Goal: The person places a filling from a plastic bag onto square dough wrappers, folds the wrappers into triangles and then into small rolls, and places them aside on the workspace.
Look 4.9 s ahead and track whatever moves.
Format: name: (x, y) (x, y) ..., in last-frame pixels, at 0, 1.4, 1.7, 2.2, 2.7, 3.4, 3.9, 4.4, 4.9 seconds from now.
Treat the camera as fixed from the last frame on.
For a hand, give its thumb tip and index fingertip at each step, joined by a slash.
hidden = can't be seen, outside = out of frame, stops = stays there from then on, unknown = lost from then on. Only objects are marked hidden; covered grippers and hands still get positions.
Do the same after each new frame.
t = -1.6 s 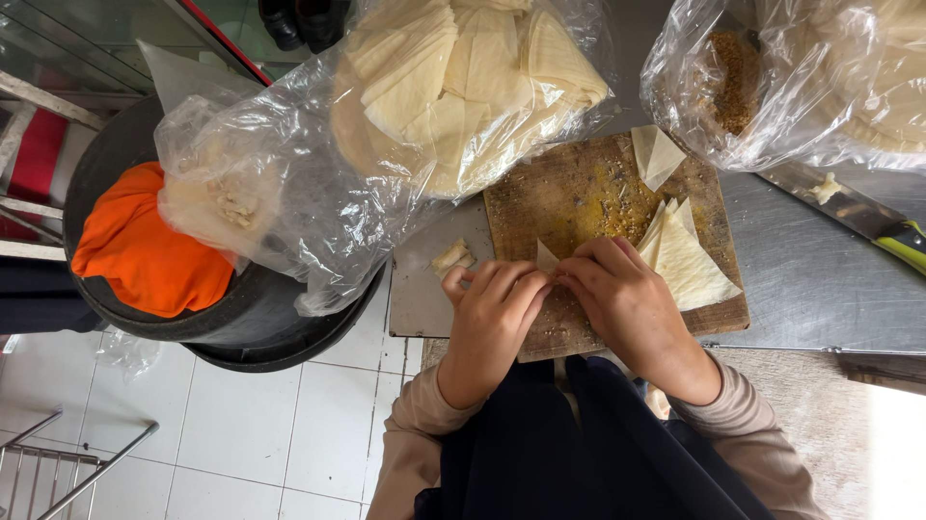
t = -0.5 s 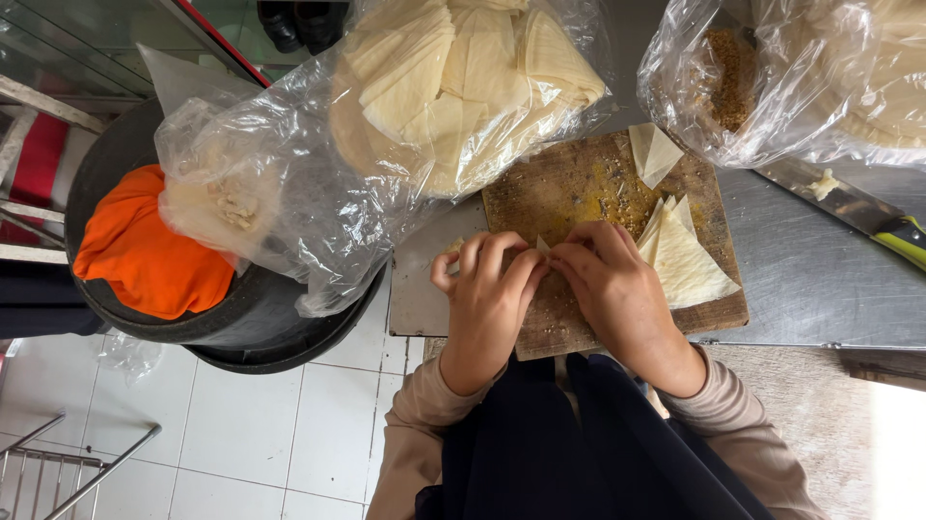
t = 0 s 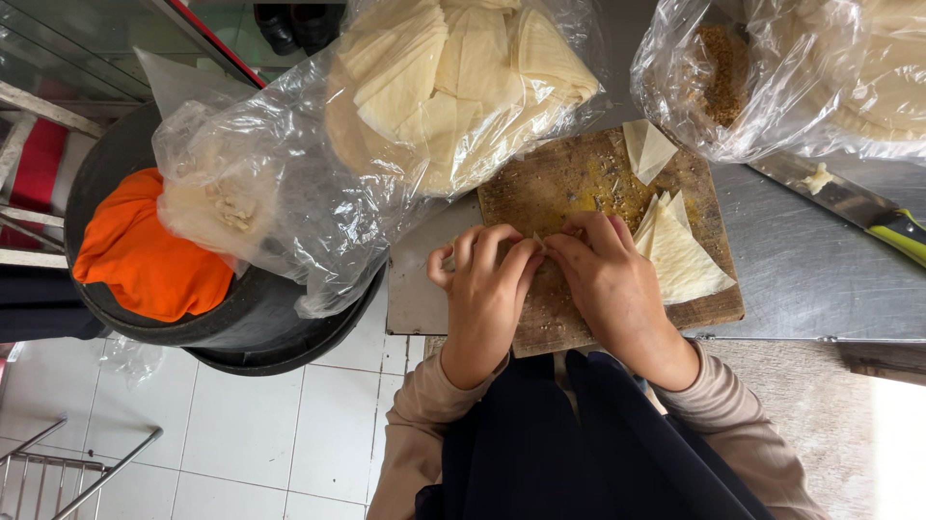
small dough roll: (538, 243) (541, 223) (462, 230) (540, 243) (507, 240) (440, 232) (434, 224) stops
left hand: (543, 257)/(535, 247) (529, 237)/(527, 221) (460, 243)/(452, 229) (530, 260)/(524, 242) (505, 250)/(498, 235) (447, 248)/(430, 227) (445, 247)/(426, 219) (436, 258)/(428, 233) (531, 298)/(511, 256)
right hand: (556, 256)/(551, 239) (595, 235)/(573, 193) (602, 232)/(589, 200) (580, 271)/(555, 256) (636, 232)/(618, 213) (645, 246)/(635, 232) (691, 241)/(685, 231) (805, 234)/(801, 228) (710, 287)/(706, 255)

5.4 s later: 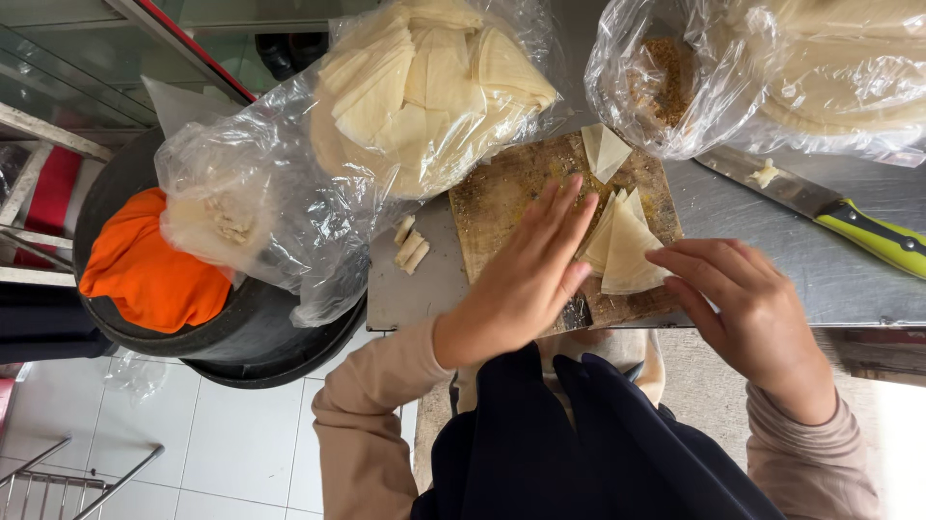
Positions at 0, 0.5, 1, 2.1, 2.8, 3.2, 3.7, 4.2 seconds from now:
stack of triangular dough wrappers: (627, 247) (644, 239) (638, 245) (647, 248) (661, 265) (656, 262) (654, 266) (660, 258)
left hand: (589, 263)/(584, 192) (477, 264)/(463, 202) (455, 262)/(445, 209) (622, 274)/(620, 224) (653, 241)/(636, 233) (635, 240)/(619, 220) (633, 237)/(623, 238) (657, 251)/(648, 220)
right hand: (665, 286)/(659, 255) (532, 323)/(525, 240) (491, 341)/(492, 255) (689, 194)/(688, 159) (747, 243)/(750, 213) (695, 254)/(702, 225) (673, 239)/(683, 217) (682, 243)/(698, 192)

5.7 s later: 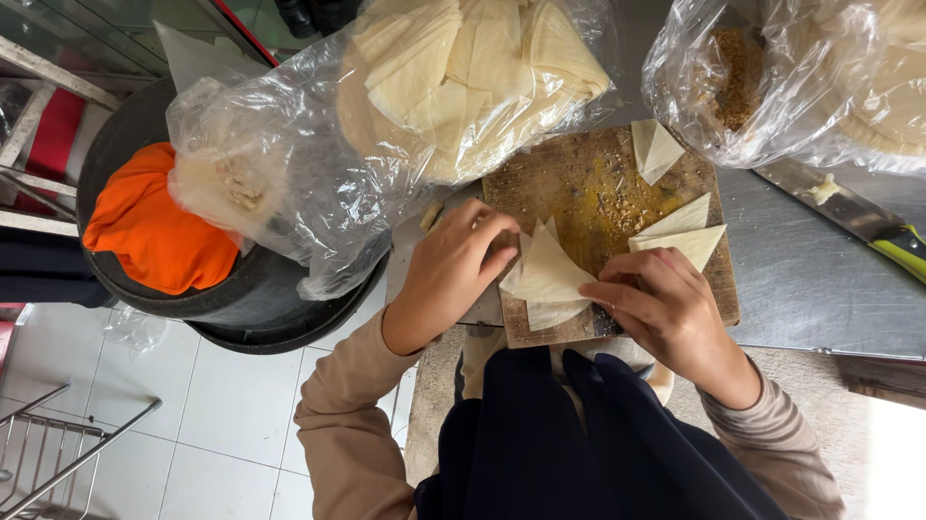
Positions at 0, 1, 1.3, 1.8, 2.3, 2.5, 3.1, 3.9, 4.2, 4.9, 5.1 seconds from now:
triangular dough wrapper: (550, 270) (566, 300) (568, 300) (564, 286) (557, 293) (554, 291) (609, 221) (560, 266) (560, 249) (596, 125) (610, 152)
triangular dough wrapper: (550, 311) (523, 272) (523, 272) (523, 272) (523, 272) (523, 272) (558, 252) (548, 237) (550, 279) (539, 234) (541, 231)
left hand: (516, 250)/(509, 232) (564, 219)/(563, 213) (557, 222)/(553, 219) (554, 205)/(547, 196) (518, 295)/(505, 270) (519, 302)/(516, 279) (551, 303)/(542, 285) (549, 292)/(541, 287) (552, 310)/(534, 283) (535, 237)/(543, 215) (529, 235)/(528, 217)
right hand: (601, 304)/(589, 286) (607, 331)/(603, 310) (606, 328)/(602, 308) (601, 323)/(599, 303) (596, 330)/(585, 287) (577, 321)/(563, 290) (635, 220)/(643, 195) (594, 284)/(583, 265) (595, 237)/(591, 228) (625, 116)/(626, 99) (640, 146)/(641, 129)

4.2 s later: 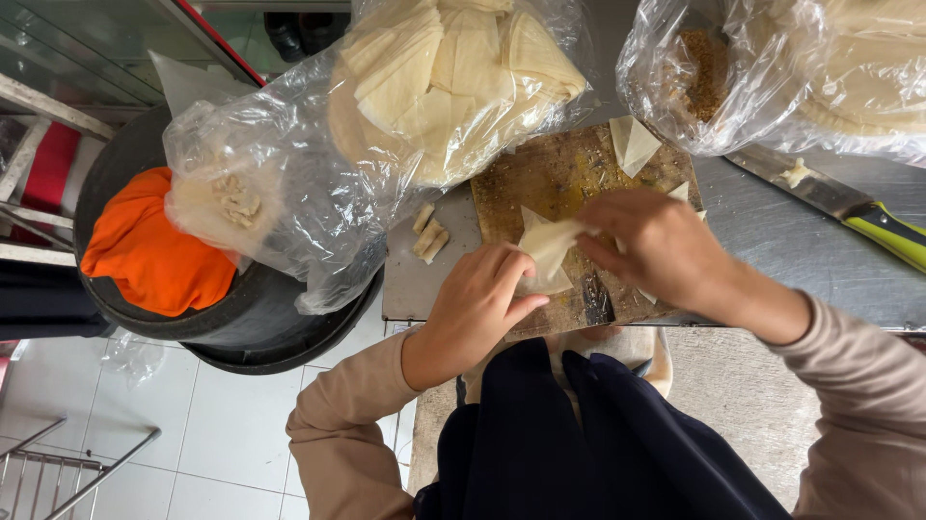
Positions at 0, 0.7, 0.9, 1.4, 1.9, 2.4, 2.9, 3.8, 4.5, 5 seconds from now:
triangular dough wrapper: (550, 243) (576, 123) (592, 148) (583, 127) (547, 264) (557, 269) (556, 266) (546, 265) (549, 264) (552, 259)
triangular dough wrapper: (541, 272) (529, 230) (530, 227) (543, 215) (543, 215) (543, 215) (551, 217) (567, 216) stops
left hand: (545, 301)/(527, 276) (526, 234)/(532, 212) (519, 231)/(517, 214) (526, 188)/(516, 188) (551, 305)/(537, 264) (516, 235)/(507, 218) (522, 213)/(520, 193) (547, 198)/(540, 195) (550, 216)/(544, 215) (542, 212)/(533, 209)
right hand: (582, 229)/(578, 221) (603, 114)/(603, 98) (619, 141)/(619, 125) (612, 128)/(615, 122) (601, 267)/(570, 256) (611, 280)/(602, 268) (610, 273)/(595, 256) (597, 305)/(581, 289) (600, 303)/(581, 287) (608, 287)/(592, 274)

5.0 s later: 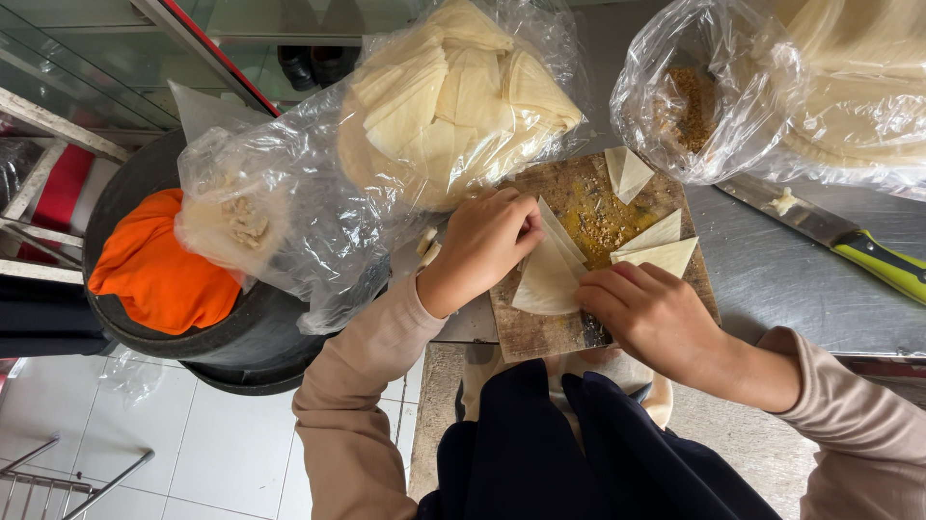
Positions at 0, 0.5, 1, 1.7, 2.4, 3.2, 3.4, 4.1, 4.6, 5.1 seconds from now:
left hand: (536, 232)/(528, 229) (532, 219)/(531, 216) (529, 223)/(538, 206) (546, 213)/(538, 209) (534, 214)/(526, 206) (524, 253)/(524, 234) (524, 257)/(528, 238) (538, 266)/(528, 244) (556, 311)/(535, 268) (557, 310)/(551, 302)
right hand: (601, 305)/(585, 293) (594, 294)/(592, 272) (593, 292)/(586, 277) (589, 292)/(593, 272) (604, 281)/(592, 268) (535, 203)/(535, 191) (536, 200)/(545, 190) (592, 232)/(561, 223) (554, 219)/(554, 206) (548, 210)/(551, 203)

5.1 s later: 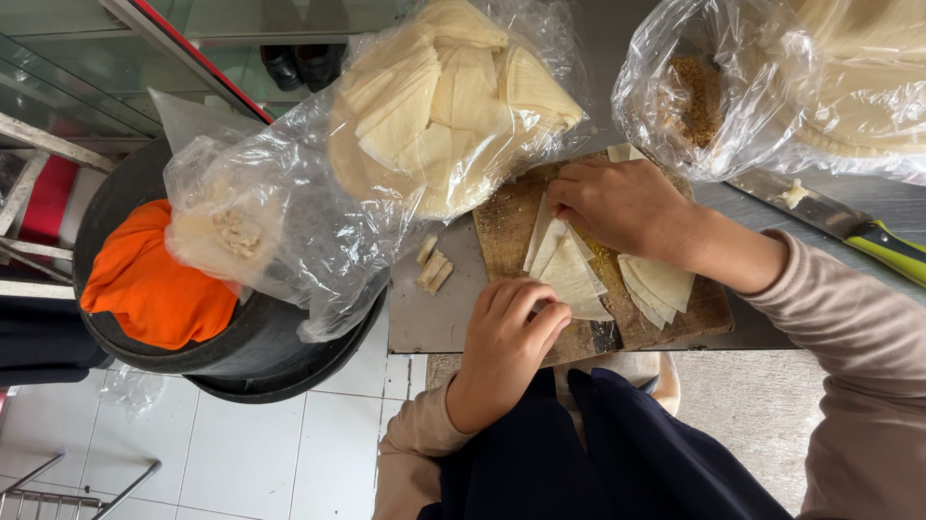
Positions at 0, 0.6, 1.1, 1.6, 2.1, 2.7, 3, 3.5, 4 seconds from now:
triangular dough wrapper: (569, 276) (567, 273) (570, 272) (566, 269) (558, 260) (561, 265) (562, 266) (566, 269) (572, 274)
left hand: (569, 322)/(563, 314) (570, 316)/(562, 310) (575, 315)/(564, 309) (566, 297)/(553, 291) (562, 283)/(545, 274) (546, 296)/(544, 284) (547, 297)/(547, 287) (543, 310)/(552, 294) (550, 320)/(565, 288)
right hand: (555, 216)/(557, 207) (574, 224)/(569, 213) (563, 230)/(559, 218) (575, 219)/(567, 210) (583, 262)/(570, 258) (608, 286)/(595, 272) (609, 298)/(593, 283) (619, 301)/(598, 283) (611, 253)/(546, 229)

